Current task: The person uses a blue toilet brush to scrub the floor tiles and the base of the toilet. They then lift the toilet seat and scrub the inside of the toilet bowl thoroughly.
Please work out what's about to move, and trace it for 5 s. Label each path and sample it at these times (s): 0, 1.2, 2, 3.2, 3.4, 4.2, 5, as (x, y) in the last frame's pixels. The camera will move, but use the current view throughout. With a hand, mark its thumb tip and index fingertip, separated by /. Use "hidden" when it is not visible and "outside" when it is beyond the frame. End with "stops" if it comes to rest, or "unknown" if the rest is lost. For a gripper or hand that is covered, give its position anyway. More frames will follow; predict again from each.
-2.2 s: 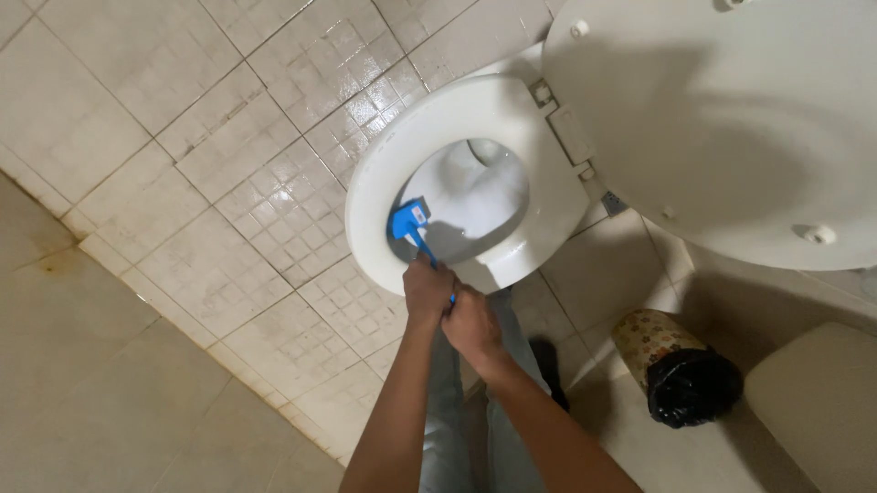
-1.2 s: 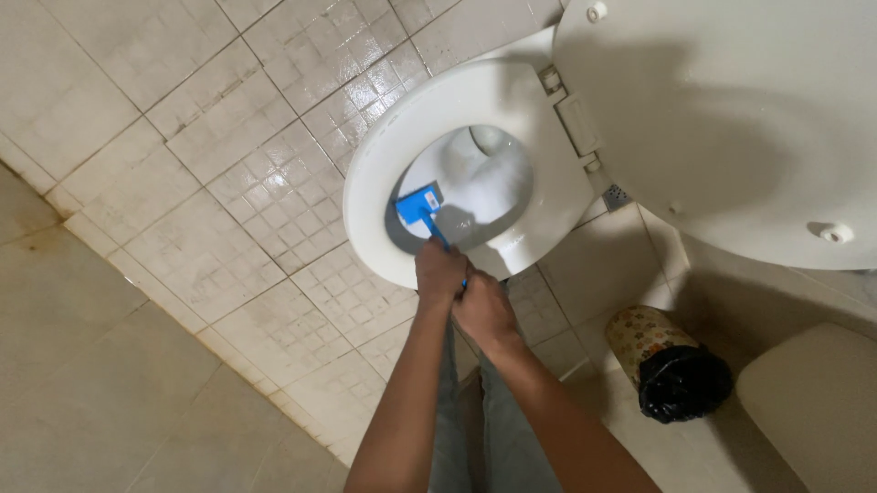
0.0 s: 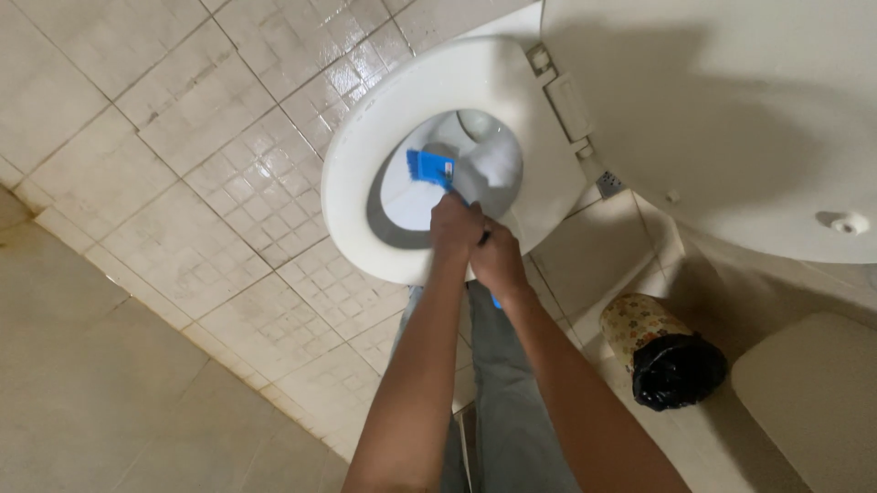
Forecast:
blue toilet brush: (447, 183) (415, 228) (399, 228) (420, 219) (426, 218) (426, 195) (457, 177)
left hand: (477, 204)/(460, 209) (449, 247)/(440, 255) (438, 244)/(424, 252) (448, 243)/(441, 242) (451, 241)/(448, 242) (456, 215)/(439, 213) (497, 217)/(483, 212)
right hand: (467, 232)/(465, 226) (451, 290)/(448, 253) (442, 287)/(433, 248) (448, 283)/(452, 248) (448, 283)/(453, 262) (457, 269)/(465, 234) (491, 229)/(483, 224)

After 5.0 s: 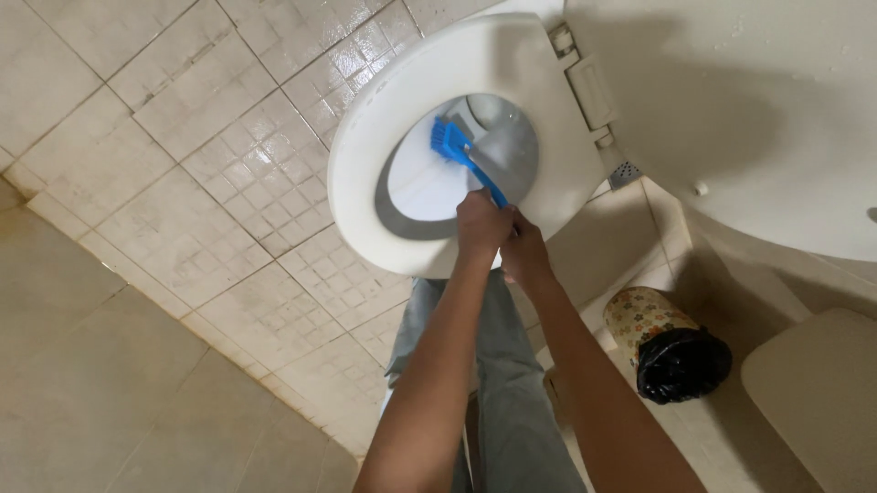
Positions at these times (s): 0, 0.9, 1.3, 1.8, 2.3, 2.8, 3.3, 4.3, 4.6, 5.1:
blue toilet brush: (470, 163) (469, 159) (450, 200) (466, 166) (475, 218) (487, 172) (495, 204) (496, 202) (506, 168) (493, 174)
left hand: (510, 206)/(496, 201) (503, 195)/(488, 197) (486, 241)/(463, 206) (493, 203)/(484, 190) (517, 249)/(498, 253) (501, 189)/(500, 200) (505, 230)/(495, 239) (501, 226)/(502, 240) (517, 191)/(512, 201) (493, 202)/(501, 212)
right hand: (504, 219)/(496, 213) (488, 216)/(491, 202) (478, 269)/(490, 240) (488, 243)/(497, 227) (507, 277)/(522, 245) (490, 224)/(515, 194) (493, 264)/(517, 221) (498, 266)/(508, 232) (505, 229)/(517, 231) (498, 244)/(500, 233)

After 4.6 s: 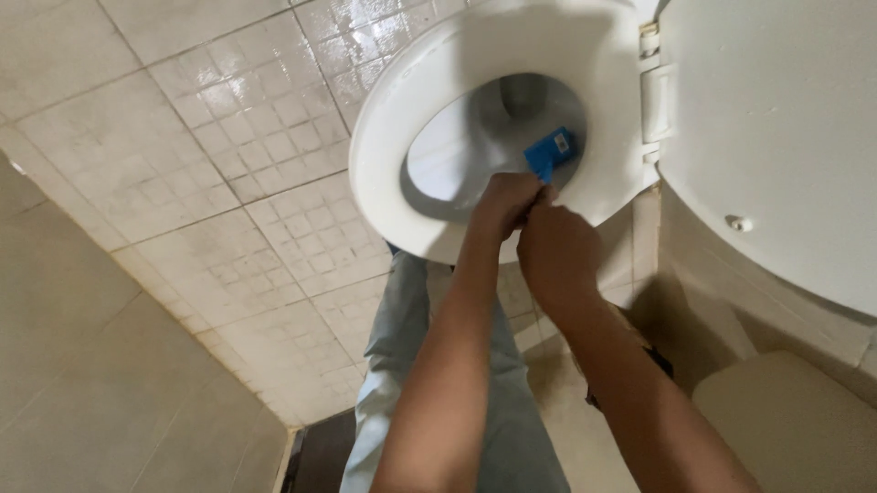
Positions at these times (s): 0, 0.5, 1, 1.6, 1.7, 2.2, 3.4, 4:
blue toilet brush: (547, 164) (530, 167) (521, 201) (499, 209) (476, 221) (472, 197) (447, 220) (439, 165)
left hand: (549, 191)/(543, 200) (520, 196)/(525, 208) (546, 209)/(539, 223) (536, 227)/(511, 227) (524, 244)/(497, 243) (513, 200)/(501, 212) (481, 243)/(469, 236) (474, 190)/(451, 173)
right hand: (535, 227)/(545, 232) (525, 242)/(527, 230) (540, 249)/(526, 244) (537, 271)/(529, 246) (528, 286)/(518, 259) (522, 246)/(517, 219) (486, 289)/(488, 255) (477, 246)/(481, 210)

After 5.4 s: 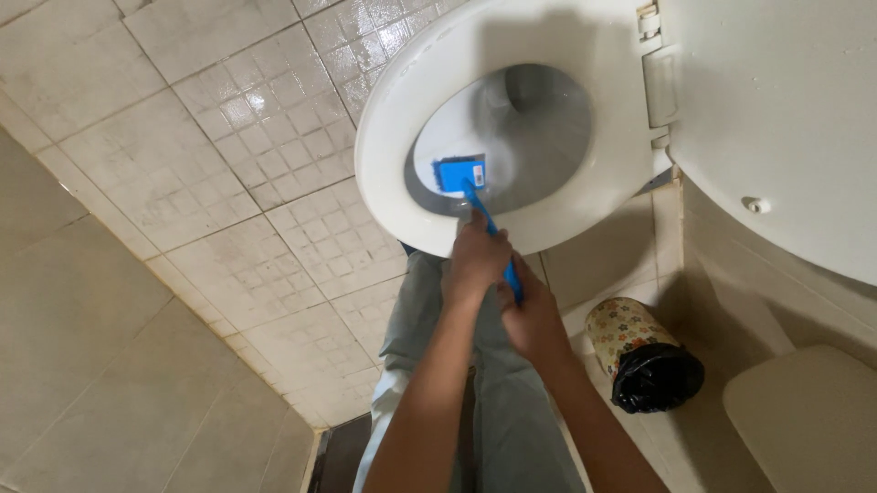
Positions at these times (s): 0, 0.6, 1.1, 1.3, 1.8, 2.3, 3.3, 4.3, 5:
blue toilet brush: (476, 203) (501, 141) (468, 195) (473, 136) (466, 157) (472, 123) (478, 122) (455, 145) (443, 181)
left hand: (504, 230)/(473, 206) (543, 180)/(503, 150) (496, 230)/(471, 206) (506, 171)/(484, 154) (496, 189)/(465, 164) (496, 152)/(467, 123) (501, 153)/(472, 125) (479, 180)/(451, 156) (465, 221)/(438, 195)
right hand: (504, 283)/(512, 248) (538, 216)/(520, 222) (494, 279)/(498, 243) (498, 217)/(497, 204) (490, 240)/(499, 213) (482, 207)/(497, 178) (480, 206)/(495, 184) (474, 231)/(486, 198) (453, 282)/(473, 234)

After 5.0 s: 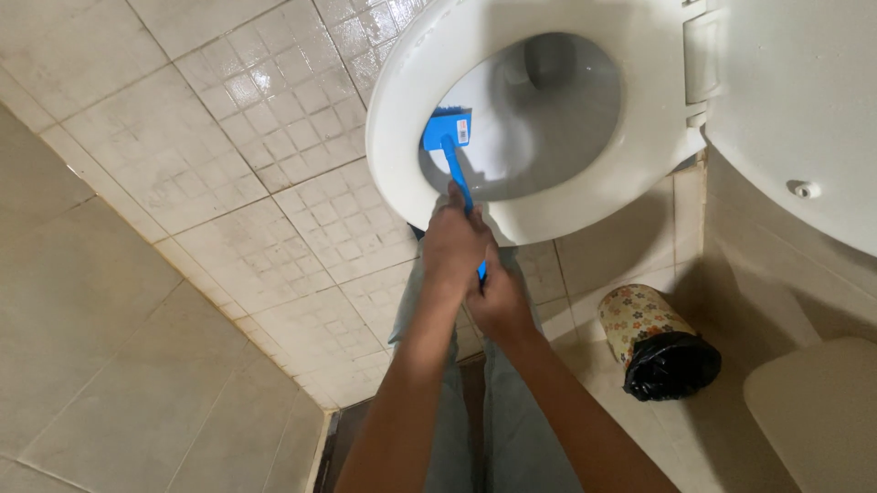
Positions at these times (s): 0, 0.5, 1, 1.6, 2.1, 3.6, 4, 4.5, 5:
blue toilet brush: (456, 167) (489, 109) (462, 153) (486, 113) (467, 162) (473, 150) (481, 126) (493, 178) (515, 157)
left hand: (479, 209)/(451, 181) (516, 147)/(480, 119) (492, 194)/(460, 166) (511, 148)/(479, 114) (494, 201)/(467, 178) (499, 186)/(469, 161) (509, 161)/(479, 136) (516, 213)/(488, 188) (535, 185)/(516, 177)
right hand: (466, 273)/(487, 223) (474, 199)/(497, 165) (488, 237)/(496, 207) (496, 188)/(490, 184) (496, 236)/(493, 214) (505, 223)/(496, 226) (511, 201)/(493, 205) (515, 254)/(505, 256) (514, 242)/(543, 194)

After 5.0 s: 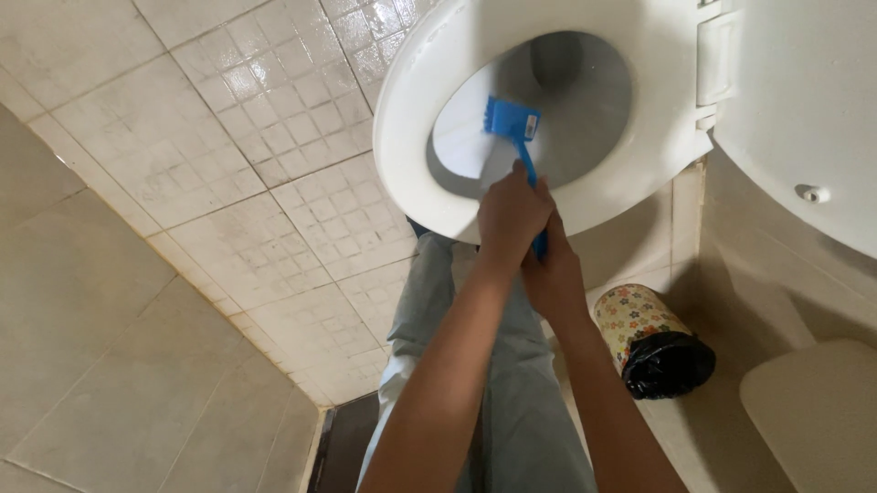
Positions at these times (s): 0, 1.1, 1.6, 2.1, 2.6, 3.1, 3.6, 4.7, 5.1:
blue toilet brush: (523, 153) (487, 139) (471, 178) (560, 82) (501, 84) (495, 86) (457, 119) (415, 224) (422, 218)
left hand: (543, 182)/(524, 174) (505, 179)/(481, 160) (492, 214)/(467, 189) (572, 149)/(546, 101) (519, 149)/(489, 98) (513, 148)/(483, 102) (476, 172)/(449, 132) (443, 259)/(414, 228) (450, 251)/(423, 219)
right hand: (521, 239)/(551, 191) (481, 224)/(518, 179) (486, 282)/(500, 221) (533, 223)/(578, 166) (482, 237)/(524, 182) (480, 233)/(525, 162) (457, 258)/(492, 192) (446, 325)/(460, 270) (443, 326)/(466, 270)

